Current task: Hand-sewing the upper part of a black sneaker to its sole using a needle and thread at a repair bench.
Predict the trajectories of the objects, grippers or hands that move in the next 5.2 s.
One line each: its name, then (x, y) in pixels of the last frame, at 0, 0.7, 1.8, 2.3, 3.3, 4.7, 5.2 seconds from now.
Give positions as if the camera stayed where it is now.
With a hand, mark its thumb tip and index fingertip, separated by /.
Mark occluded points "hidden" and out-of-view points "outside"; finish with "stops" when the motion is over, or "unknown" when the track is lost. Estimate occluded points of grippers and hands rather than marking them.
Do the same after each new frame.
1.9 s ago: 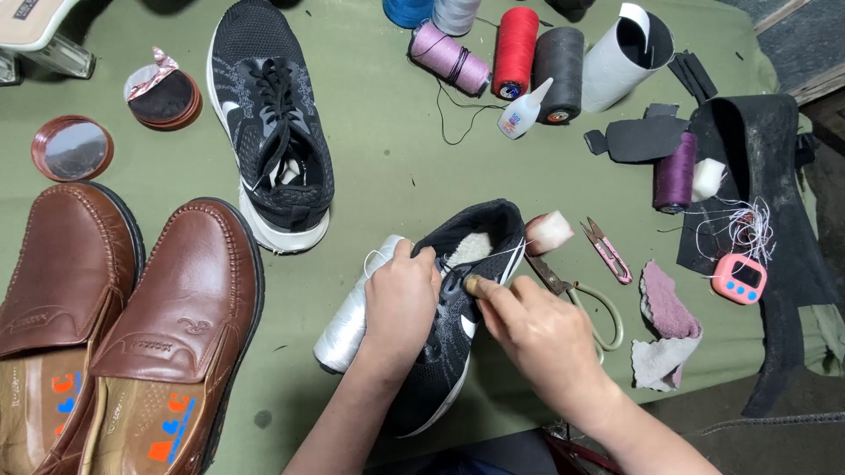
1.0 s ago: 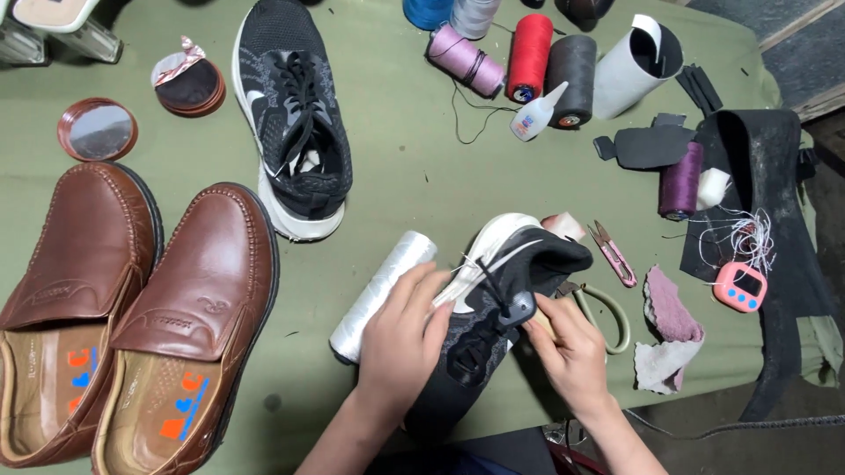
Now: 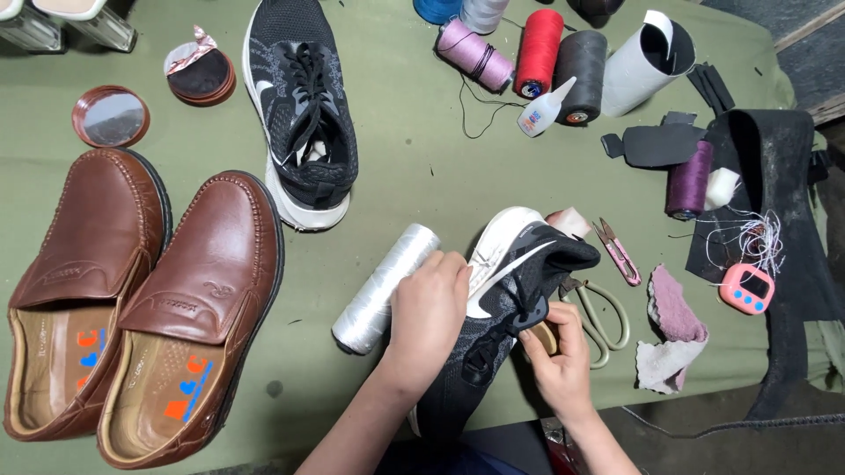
black sneaker with white sole: (488, 310) (478, 313) (472, 313) (471, 312) (470, 318) (465, 345) (455, 362)
wooden-handled awl: (543, 335) (503, 341) (506, 332) (504, 331) (517, 337) (534, 336) (545, 343)
left hand: (467, 269)/(457, 280) (448, 270)/(440, 274) (447, 270)/(443, 282) (446, 268)/(444, 280) (450, 270)/(440, 283) (448, 322)/(428, 289) (458, 308)/(441, 292)
right hand: (526, 330)/(534, 315) (489, 338)/(493, 300) (487, 332)/(490, 328) (490, 335)/(493, 323) (500, 334)/(505, 321) (537, 358)/(542, 329) (539, 350)/(551, 337)

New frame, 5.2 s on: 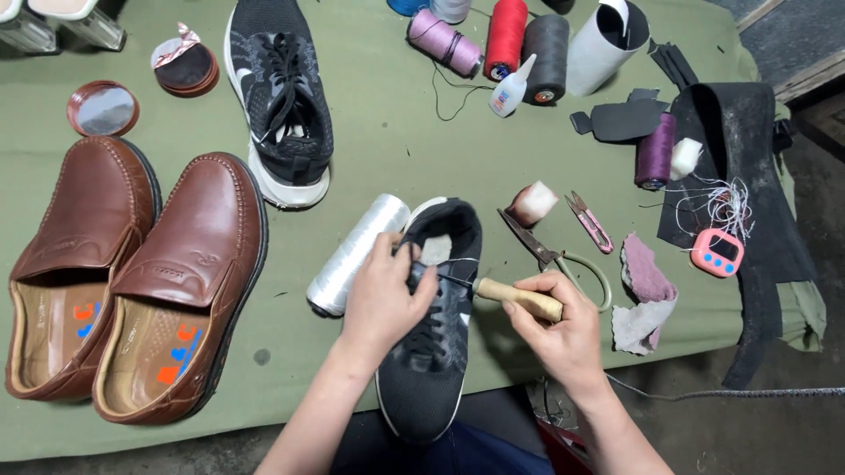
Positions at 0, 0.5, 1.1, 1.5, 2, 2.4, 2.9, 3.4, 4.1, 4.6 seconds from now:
black sneaker with white sole: (430, 321) (426, 327) (434, 340) (430, 339) (434, 338) (437, 338) stops
wooden-handled awl: (512, 297) (517, 295) (529, 304) (514, 309) (623, 247) (585, 236) stops
left hand: (430, 269)/(416, 258) (409, 287)/(409, 273) (425, 296)/(424, 282) (416, 290)/(419, 280) (423, 286)/(421, 275) (425, 289)/(431, 277) (435, 286)/(433, 285) (448, 290)/(458, 281) (446, 290)/(455, 277) (449, 288)/(446, 282)
right hand: (508, 304)/(519, 292) (514, 296)/(525, 285) (526, 311)/(539, 296) (507, 315)/(522, 301) (619, 254)/(637, 246) (514, 272)/(516, 258) (464, 277)/(468, 282) (463, 284)/(459, 283) (461, 279)/(457, 278) (465, 280)/(459, 275)

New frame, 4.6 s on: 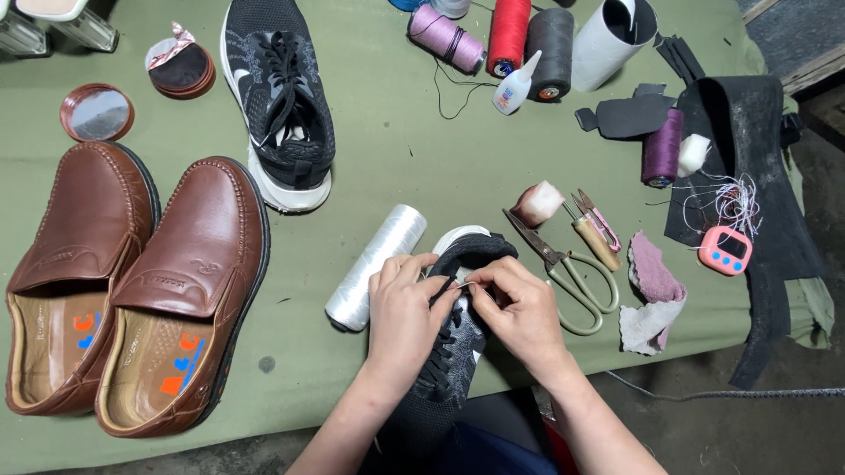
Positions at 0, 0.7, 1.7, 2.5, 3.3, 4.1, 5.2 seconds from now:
left hand: (455, 293)/(452, 287) (448, 290)/(453, 287) (457, 290)/(451, 287) (447, 277)/(452, 280) (418, 272)/(425, 258) (411, 294)/(415, 286) (316, 235)/(318, 247)
right hand: (472, 285)/(466, 280) (464, 279)/(458, 273) (463, 282)/(458, 271) (473, 285)/(467, 263) (457, 277)/(453, 263) (485, 250)/(484, 249) (520, 287)/(522, 284)

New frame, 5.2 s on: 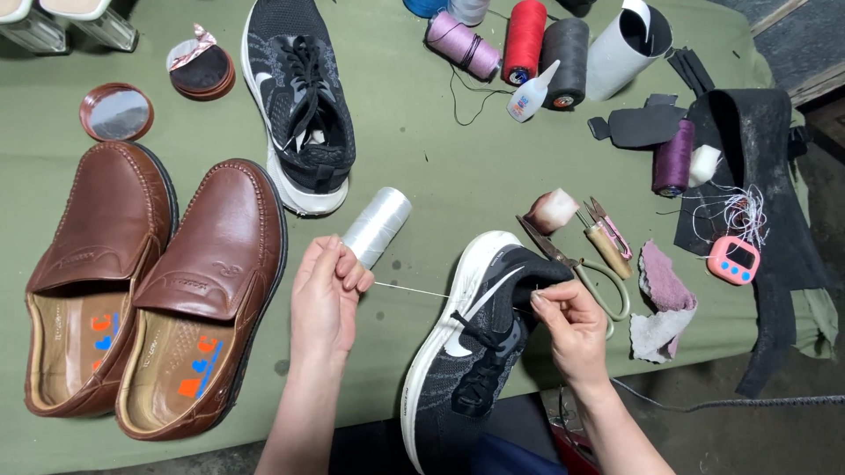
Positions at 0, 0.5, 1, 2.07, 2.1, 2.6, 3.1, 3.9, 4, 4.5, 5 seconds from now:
black sneaker with white sole: (473, 350) (473, 350) (475, 354) (460, 350) (460, 350) (439, 297) (444, 289) (440, 298) stops
white thread spool: (371, 234) (371, 234) (371, 234) (422, 179) (421, 179) (464, 200) stops
left hand: (335, 241)/(337, 252) (330, 239)/(331, 252) (335, 230)/(340, 244) (394, 235)/(384, 173) (395, 234)/(384, 167) (434, 290)/(462, 240) (434, 263)/(459, 226) (458, 266)/(454, 224) (458, 241)/(450, 225) (458, 247)/(470, 253) (466, 253)/(428, 254)
right hand: (536, 295)/(538, 292) (543, 291)/(544, 288) (540, 282)/(541, 278) (548, 252)/(538, 251) (548, 251)/(538, 251) (551, 207)/(544, 209) (465, 267)/(464, 266) (456, 301)/(454, 302) (457, 303)/(456, 306) stops

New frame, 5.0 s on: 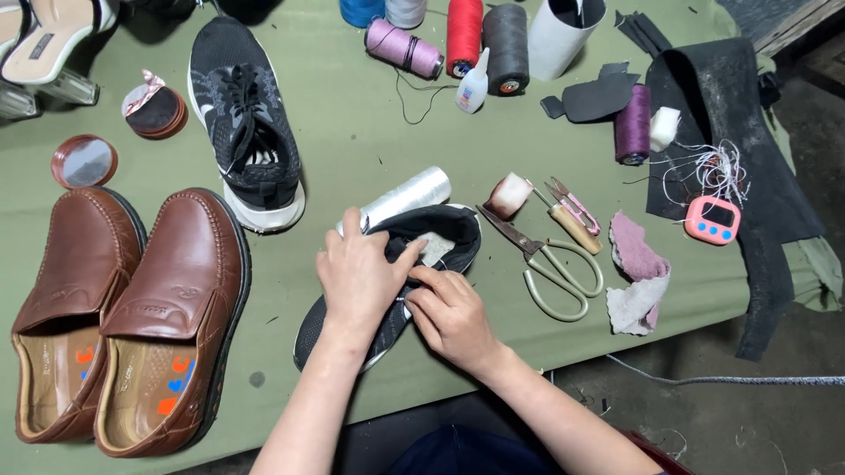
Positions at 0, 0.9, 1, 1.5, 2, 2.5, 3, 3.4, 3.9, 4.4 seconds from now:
wooden-handled awl: (572, 226) (572, 226) (572, 226) (566, 214) (460, 274) (419, 261) (419, 261) (414, 259) (409, 261) (443, 294)
left hand: (419, 248)/(385, 255) (382, 271)/(391, 240) (382, 271)/(392, 242) (380, 271)/(392, 243) (376, 263)/(391, 232) (374, 261)/(391, 230) (375, 260)/(392, 231) (375, 261)/(391, 232) (386, 267)/(397, 241) (353, 261)/(351, 252)
right hand: (407, 298)/(410, 300) (412, 313)/(409, 313) (422, 317)/(418, 307) (565, 231)/(577, 213) (474, 284)/(460, 263) (425, 266)/(417, 258) (428, 271)/(420, 257) (422, 271)/(415, 257) (418, 273)/(413, 254) (439, 297)/(441, 273)

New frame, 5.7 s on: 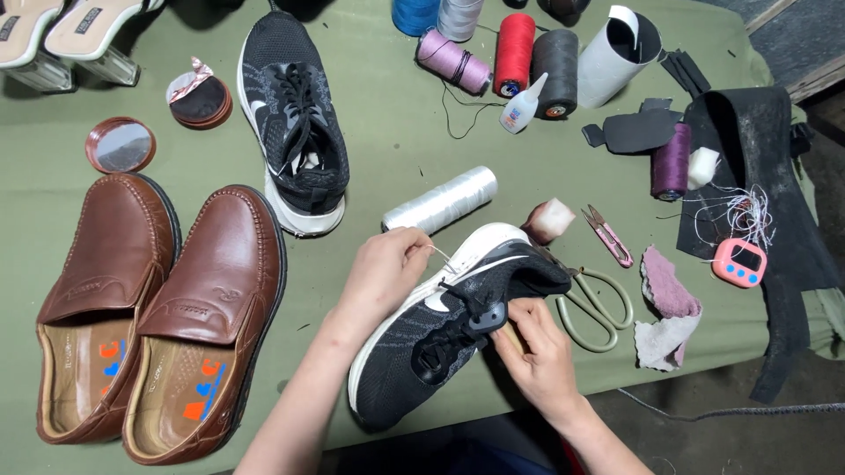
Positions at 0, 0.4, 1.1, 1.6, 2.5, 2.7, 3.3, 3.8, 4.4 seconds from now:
wooden-handled awl: (511, 338) (503, 340) (499, 338) (499, 349) (501, 351) (503, 350) (512, 352) (529, 352) (561, 356)
left hand: (425, 250)/(428, 260) (429, 277)/(416, 278) (434, 277)/(427, 257) (447, 273)/(449, 278) (444, 273)/(447, 275) (445, 273)/(448, 275) (448, 276)/(444, 266) (413, 282)/(429, 263) (471, 311)/(439, 276)
right hand: (496, 331)/(498, 307) (489, 333)/(497, 310) (490, 337)/(489, 324) (485, 344)/(487, 325) (487, 348)/(494, 321) (489, 348)/(498, 322) (498, 353)/(505, 326) (520, 364)/(525, 339) (561, 367)/(559, 340)

